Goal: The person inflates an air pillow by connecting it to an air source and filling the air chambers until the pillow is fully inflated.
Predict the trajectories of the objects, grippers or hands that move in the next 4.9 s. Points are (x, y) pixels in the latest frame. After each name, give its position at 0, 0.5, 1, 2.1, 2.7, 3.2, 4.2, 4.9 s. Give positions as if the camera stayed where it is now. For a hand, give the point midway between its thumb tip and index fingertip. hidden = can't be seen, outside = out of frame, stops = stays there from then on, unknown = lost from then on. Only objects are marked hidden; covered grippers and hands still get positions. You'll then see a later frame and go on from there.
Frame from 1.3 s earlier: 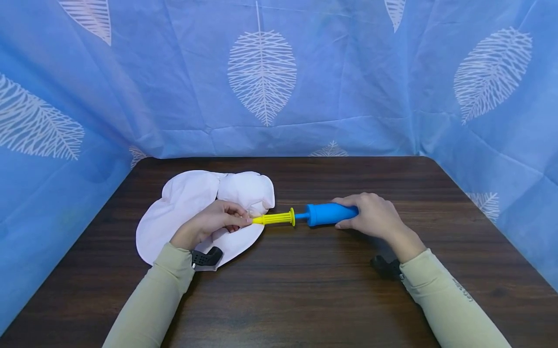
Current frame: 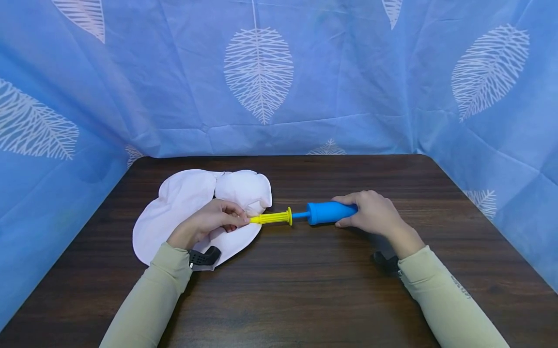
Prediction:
blue and yellow hand pump: (319, 214) (312, 215) (343, 214) (308, 216) (324, 214) (343, 212) (310, 215) (341, 212)
right hand: (342, 210) (335, 212) (368, 212) (329, 213) (347, 211) (367, 209) (331, 213) (365, 209)

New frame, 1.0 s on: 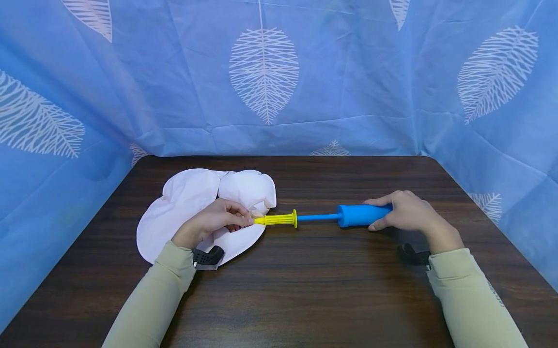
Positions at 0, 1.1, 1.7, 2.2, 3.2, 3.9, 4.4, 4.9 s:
blue and yellow hand pump: (347, 216) (311, 216) (328, 215) (346, 213) (313, 216) (344, 213) (340, 211) (312, 217)
right hand: (372, 214) (332, 214) (350, 212) (371, 211) (334, 214) (368, 210) (362, 207) (335, 214)

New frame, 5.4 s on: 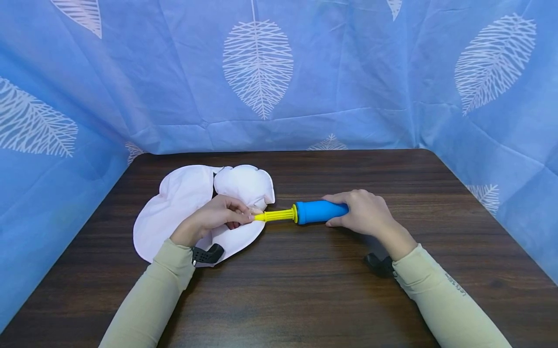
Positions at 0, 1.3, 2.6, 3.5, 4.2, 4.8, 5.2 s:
blue and yellow hand pump: (310, 212) (316, 210) (334, 208) (311, 212) (334, 208) (343, 208) (319, 212)
right hand: (332, 209) (338, 208) (357, 205) (332, 210) (357, 205) (365, 205) (341, 208)

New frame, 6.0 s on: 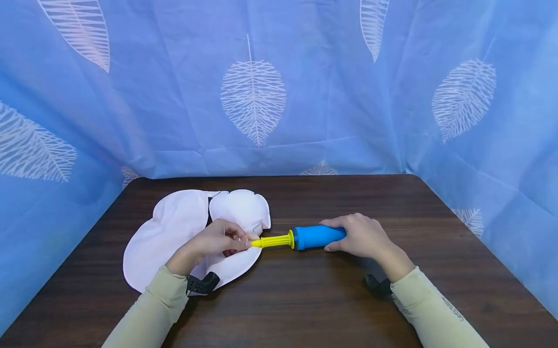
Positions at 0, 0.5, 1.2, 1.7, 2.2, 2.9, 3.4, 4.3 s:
blue and yellow hand pump: (308, 237) (336, 236) (321, 235) (306, 237) (321, 235) (333, 234) (306, 238) (338, 234)
right hand: (329, 234) (358, 234) (342, 232) (326, 234) (343, 232) (356, 233) (326, 235) (360, 232)

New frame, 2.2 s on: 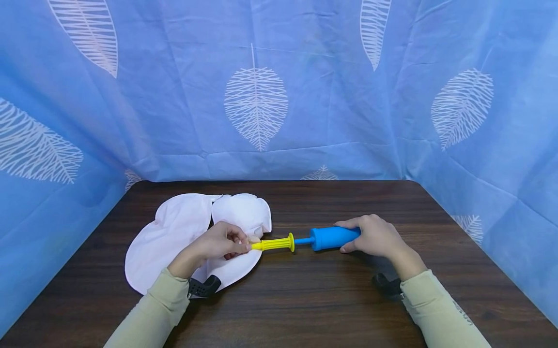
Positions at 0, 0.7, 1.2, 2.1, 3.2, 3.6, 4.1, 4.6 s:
blue and yellow hand pump: (322, 239) (333, 238) (306, 242) (338, 238) (307, 240) (318, 239) (341, 236) (345, 235)
right hand: (343, 236) (356, 237) (327, 239) (360, 236) (327, 237) (339, 237) (365, 234) (368, 234)

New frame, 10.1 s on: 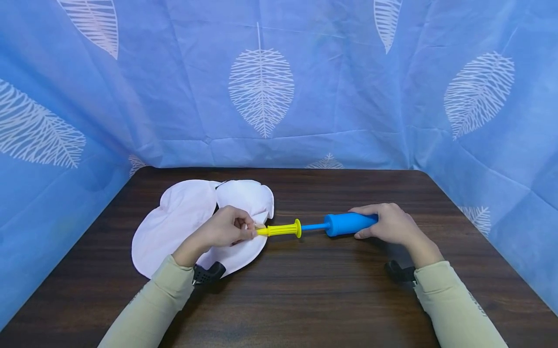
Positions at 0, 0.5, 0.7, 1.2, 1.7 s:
blue and yellow hand pump: (335, 225) (333, 225) (319, 227) (313, 228) (324, 226)
right hand: (358, 221) (355, 222) (342, 223) (333, 225) (346, 222)

